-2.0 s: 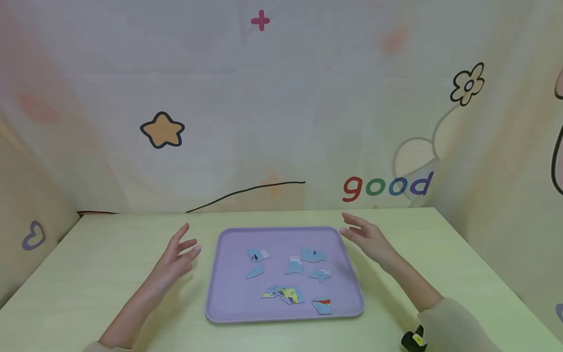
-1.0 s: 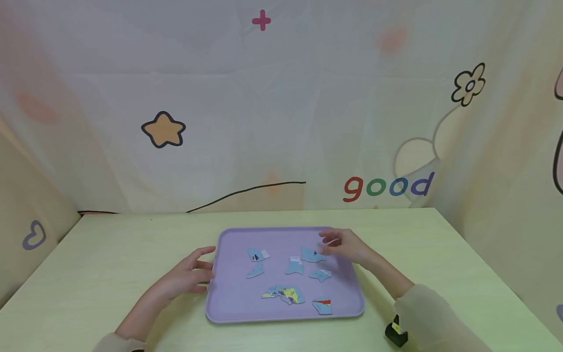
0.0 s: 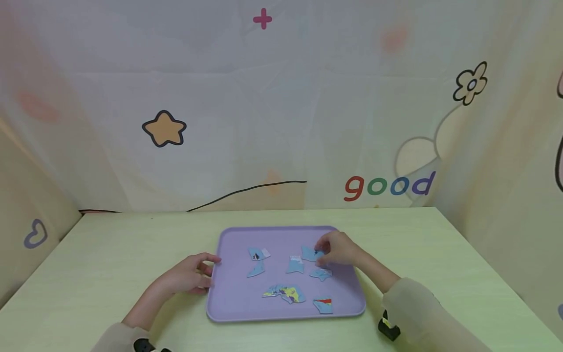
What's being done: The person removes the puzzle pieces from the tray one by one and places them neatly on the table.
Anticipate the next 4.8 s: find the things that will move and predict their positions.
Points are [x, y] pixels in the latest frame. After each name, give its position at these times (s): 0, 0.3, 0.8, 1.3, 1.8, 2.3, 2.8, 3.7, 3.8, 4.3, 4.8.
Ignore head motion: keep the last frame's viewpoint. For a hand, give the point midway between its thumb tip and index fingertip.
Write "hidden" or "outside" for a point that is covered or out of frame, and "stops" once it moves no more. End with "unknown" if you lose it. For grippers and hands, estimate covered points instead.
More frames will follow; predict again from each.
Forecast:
light blue puzzle piece with a dark spot: [313, 254] [313, 255] [313, 253] [325, 247] [347, 237] [363, 233] [362, 234] [360, 240] stops
right hand: [317, 251] [317, 252] [318, 249] [328, 243] [348, 235] [363, 232] [360, 234] [355, 234] [352, 234] [331, 241] [312, 249]

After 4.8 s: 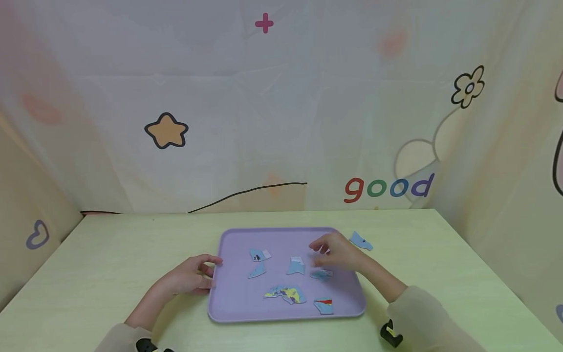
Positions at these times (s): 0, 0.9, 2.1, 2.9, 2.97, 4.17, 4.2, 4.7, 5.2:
light blue puzzle piece with a white edge: [296, 266] [297, 266] [295, 267] [295, 267] [296, 267] [332, 255] [334, 255] [355, 255] [365, 256]
right hand: [313, 250] [301, 259] [299, 260] [301, 259] [302, 260] [336, 246] [337, 246] [357, 246] [367, 248]

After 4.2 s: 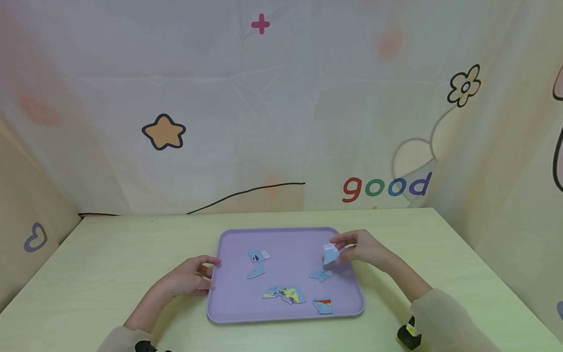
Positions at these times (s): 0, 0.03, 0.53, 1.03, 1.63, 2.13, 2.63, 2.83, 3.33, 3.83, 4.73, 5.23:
light blue puzzle piece with a white edge: [331, 254] [333, 254] [354, 254] [364, 255] [364, 259] [365, 262] hidden hidden hidden [364, 262] stops
right hand: [334, 246] [335, 246] [356, 245] [365, 247] [364, 251] [364, 251] [350, 251] [342, 253] [322, 263] [305, 274] [297, 286] [296, 287]

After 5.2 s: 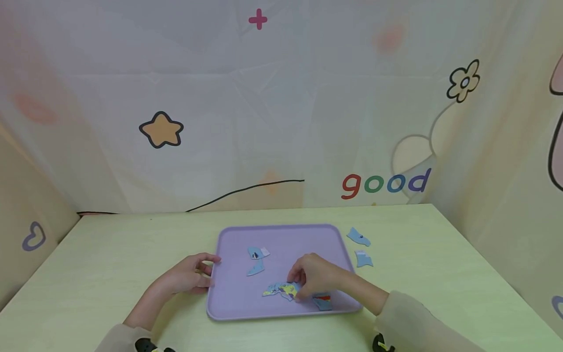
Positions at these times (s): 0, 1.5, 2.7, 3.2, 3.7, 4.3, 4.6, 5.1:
large blue and yellow puzzle piece: [286, 290] [294, 283] [346, 255] [370, 250] [386, 250] [391, 254] stops
right hand: [296, 284] [303, 277] [352, 254] [373, 249] [388, 251] [394, 254] stops

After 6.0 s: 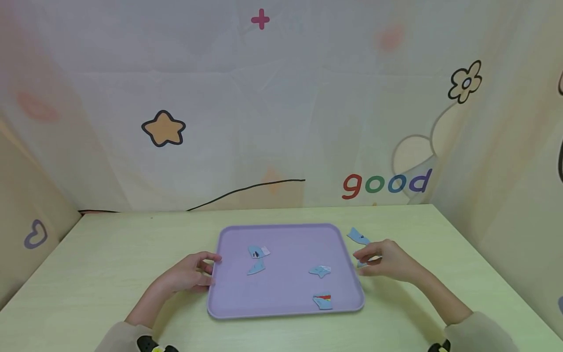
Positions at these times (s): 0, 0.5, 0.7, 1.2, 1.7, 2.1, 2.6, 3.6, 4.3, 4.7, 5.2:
star-like light blue puzzle piece: [320, 271] [320, 271] [320, 271] [320, 271] [320, 271] [320, 271] [320, 271] [319, 272] [334, 270] [353, 269] [369, 275]
right hand: [354, 258] [338, 259] [332, 260] [323, 264] [322, 266] [323, 265] [323, 266] [324, 265] [338, 265] [354, 264] [369, 269]

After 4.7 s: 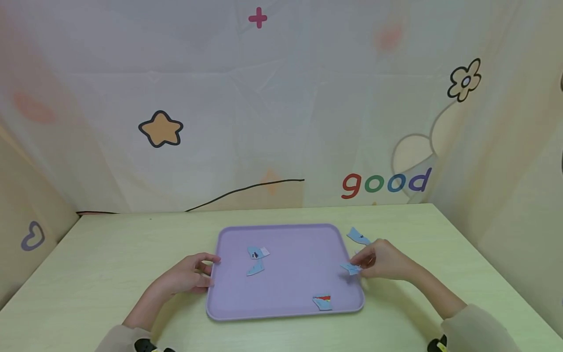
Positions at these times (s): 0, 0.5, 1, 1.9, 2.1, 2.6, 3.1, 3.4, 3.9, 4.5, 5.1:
star-like light blue puzzle piece: [352, 269] [369, 275] [370, 280] [372, 285] [372, 285] hidden hidden hidden hidden hidden hidden
right hand: [354, 264] [368, 269] [372, 272] [357, 270] [350, 272] [333, 279] [325, 288] stops

